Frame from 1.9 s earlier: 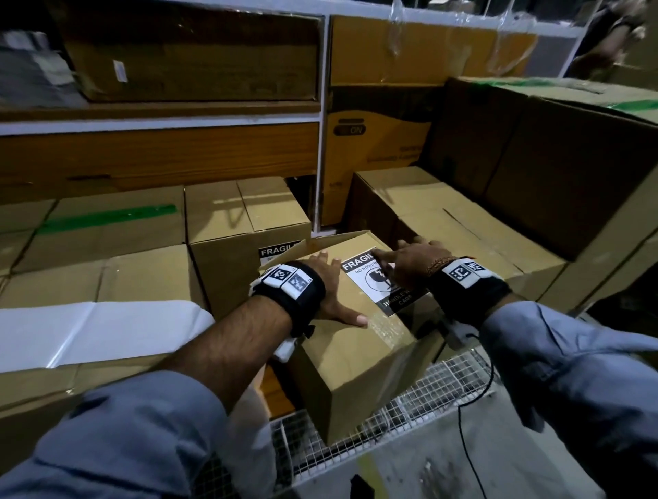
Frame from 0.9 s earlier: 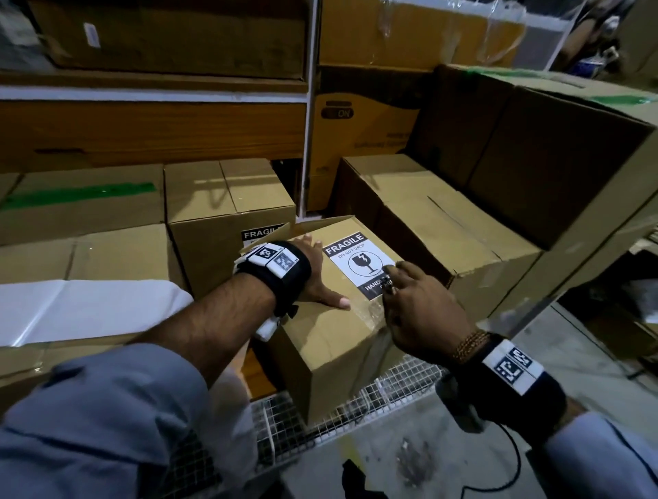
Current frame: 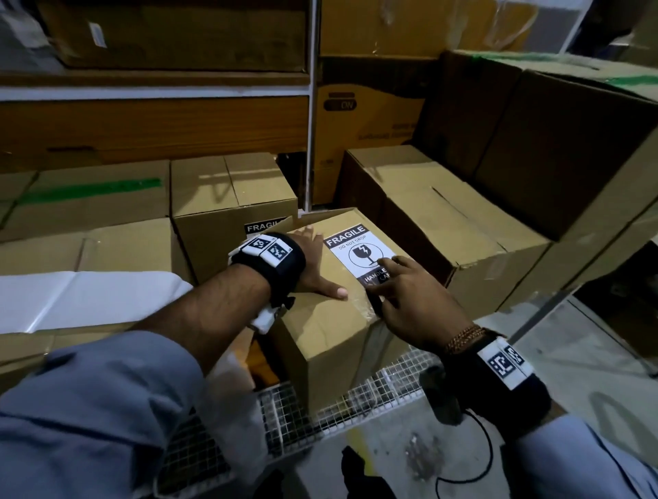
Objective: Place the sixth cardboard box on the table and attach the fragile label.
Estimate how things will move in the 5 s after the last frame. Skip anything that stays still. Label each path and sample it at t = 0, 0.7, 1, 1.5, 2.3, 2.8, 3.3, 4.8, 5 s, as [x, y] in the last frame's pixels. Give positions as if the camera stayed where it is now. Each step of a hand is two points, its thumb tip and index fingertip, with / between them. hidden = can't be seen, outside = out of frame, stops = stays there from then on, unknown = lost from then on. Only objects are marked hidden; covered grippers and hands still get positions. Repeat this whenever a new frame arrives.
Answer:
cardboard box with loose top flaps and fragile label: [331, 309] [333, 303] [334, 305] [327, 305] [314, 278] [288, 282] [283, 281] [264, 291] [266, 288]
long white label backing strip: [98, 298] [98, 298] [98, 298] [98, 298] [98, 298] [98, 298] [83, 300] [51, 350] [17, 381]
left hand: [345, 295]/[317, 229] [291, 262]/[259, 241] [292, 263]/[265, 234] [288, 265]/[270, 238] [286, 296]/[272, 250] [260, 330]/[254, 298] [199, 294]/[190, 290] outside outside
right hand: [378, 298]/[363, 288] [361, 271]/[386, 236] [350, 246]/[359, 220] [329, 233]/[340, 207] [361, 249]/[380, 217] [345, 288]/[357, 272] [330, 276]/[346, 247] [298, 287]/[319, 254] [299, 281]/[324, 248]

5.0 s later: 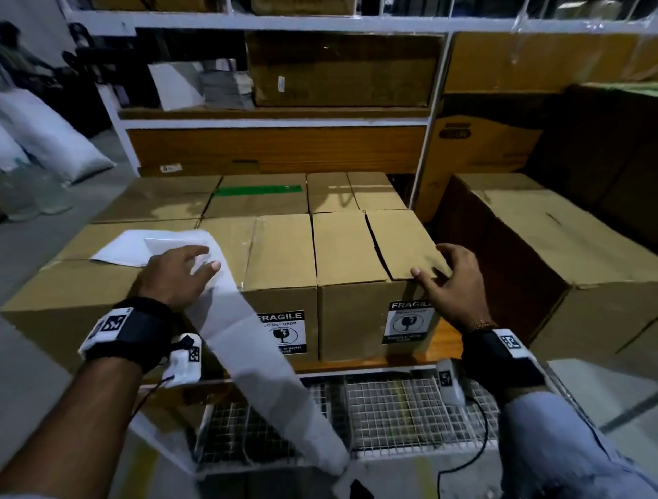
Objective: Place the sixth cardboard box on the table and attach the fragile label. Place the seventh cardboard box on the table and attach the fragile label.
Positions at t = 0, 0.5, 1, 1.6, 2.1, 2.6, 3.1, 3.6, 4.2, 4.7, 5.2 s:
cardboard box sealed with clear tape: [565, 273] [565, 273] [565, 273] [560, 278] [547, 282] [538, 284] [521, 287] [509, 297] [506, 289] [517, 281] [536, 295]
long white label backing strip: [218, 303] [206, 308] [395, 379] stops
left hand: [218, 264]/[207, 251] [269, 258]/[258, 248] [481, 249]/[471, 235] [574, 268]/[552, 241] [577, 268]/[562, 252] [572, 271]/[565, 256] [570, 293]/[539, 300] [538, 264]/[512, 269] [530, 269]/[466, 264] [507, 273]/[454, 272] [546, 270]/[511, 275]
right hand: [416, 270]/[439, 247] [436, 283]/[450, 265] [552, 261]/[556, 248] [612, 266]/[626, 258] [621, 263]/[609, 263] [638, 287]/[639, 264] [632, 301]/outside [641, 269]/outside [647, 268]/outside [646, 282]/[650, 233] [586, 305]/[569, 277]

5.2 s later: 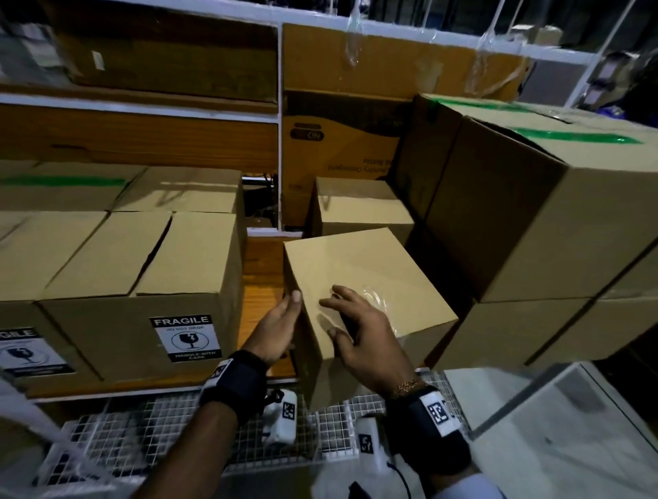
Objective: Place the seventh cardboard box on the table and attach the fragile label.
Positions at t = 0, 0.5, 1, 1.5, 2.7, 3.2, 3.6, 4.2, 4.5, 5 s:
cardboard box sealed with clear tape: [362, 309] [356, 307] [355, 308] [337, 297] [333, 288] [353, 301] [351, 300] [356, 297] stops
left hand: [300, 289]/[303, 290] [323, 293]/[303, 270] [315, 287]/[293, 268] [283, 301]/[276, 278] [284, 314]/[284, 296] [279, 283]/[293, 288] [325, 298]/[310, 269] [289, 277]/[285, 254] [140, 291]/[155, 275] outside
right hand: [334, 328]/[321, 297] [364, 310]/[383, 280] [378, 302]/[414, 278] [373, 299]/[425, 259] [376, 283]/[414, 263] [331, 328]/[332, 304] [363, 303]/[379, 280] [345, 304]/[362, 275] [224, 311]/[240, 287] outside

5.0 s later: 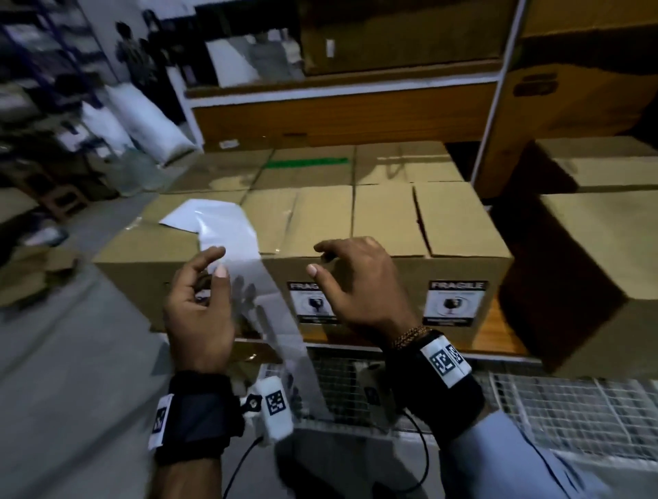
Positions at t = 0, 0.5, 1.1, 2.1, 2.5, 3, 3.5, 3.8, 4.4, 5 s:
long white label backing strip: [242, 262] [242, 262] [228, 236] [228, 216] [233, 217] [232, 229] [238, 227] [238, 222] [232, 219] [250, 240]
black and white fragile label: hidden hidden hidden hidden hidden [207, 236] [202, 233] [199, 226] [184, 180] [249, 197]
left hand: [218, 267]/[221, 251] [186, 241]/[183, 228] [181, 223]/[193, 206] [155, 170]/[165, 177] [142, 172]/[144, 174] [173, 207]/[175, 213] [193, 223]/[182, 215] [190, 227]/[181, 214] [178, 187]/[169, 181] [233, 199]/[238, 200]
right hand: [315, 265]/[319, 249] [256, 242]/[261, 226] [182, 250]/[205, 218] [249, 237]/[249, 233] [278, 220]/[286, 216] [211, 227]/[227, 225] [216, 240]/[238, 237] [214, 222]/[239, 234] [229, 200]/[241, 203] [265, 177]/[279, 214]

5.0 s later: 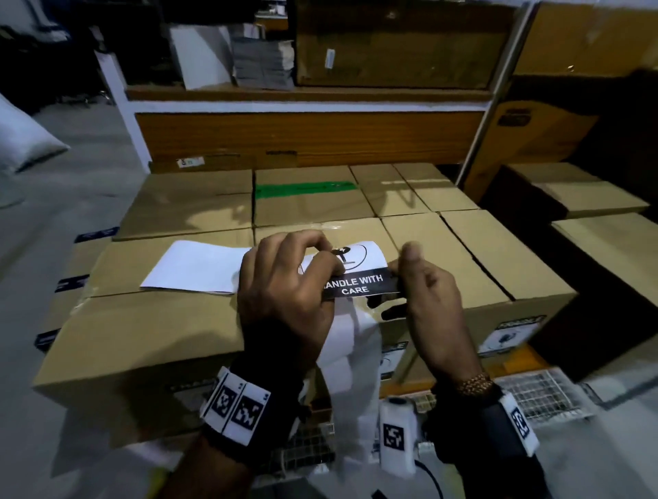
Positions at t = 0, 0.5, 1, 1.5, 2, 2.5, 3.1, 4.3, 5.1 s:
black and white fragile label: [350, 268] [583, 258] outside outside outside outside outside stops
left hand: [322, 270]/[332, 272] [545, 272]/[552, 235] [632, 209]/[641, 211] outside [626, 221]/[620, 208] [643, 227]/[628, 209] [640, 233]/[630, 216] [634, 233]/[636, 216] [652, 235]/[643, 217]
right hand: [408, 249]/[378, 283] [635, 250]/[630, 260] outside outside outside outside outside outside outside

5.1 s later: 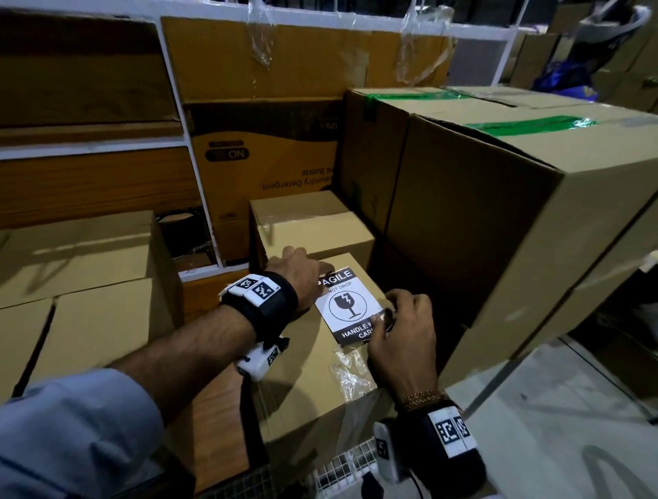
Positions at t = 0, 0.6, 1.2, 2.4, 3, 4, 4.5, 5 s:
left hand: [332, 288]/[335, 264] [356, 340]/[338, 274] [353, 347]/[336, 273] [355, 344]/[349, 266] [354, 346]/[351, 267] [354, 348]/[332, 268] stops
right hand: [375, 316]/[388, 294] [375, 316]/[378, 300] [378, 325]/[379, 304] [353, 296]/[348, 274] [353, 300]/[352, 281] [377, 347]/[373, 312] [378, 356]/[376, 333] [369, 309]/[366, 297]

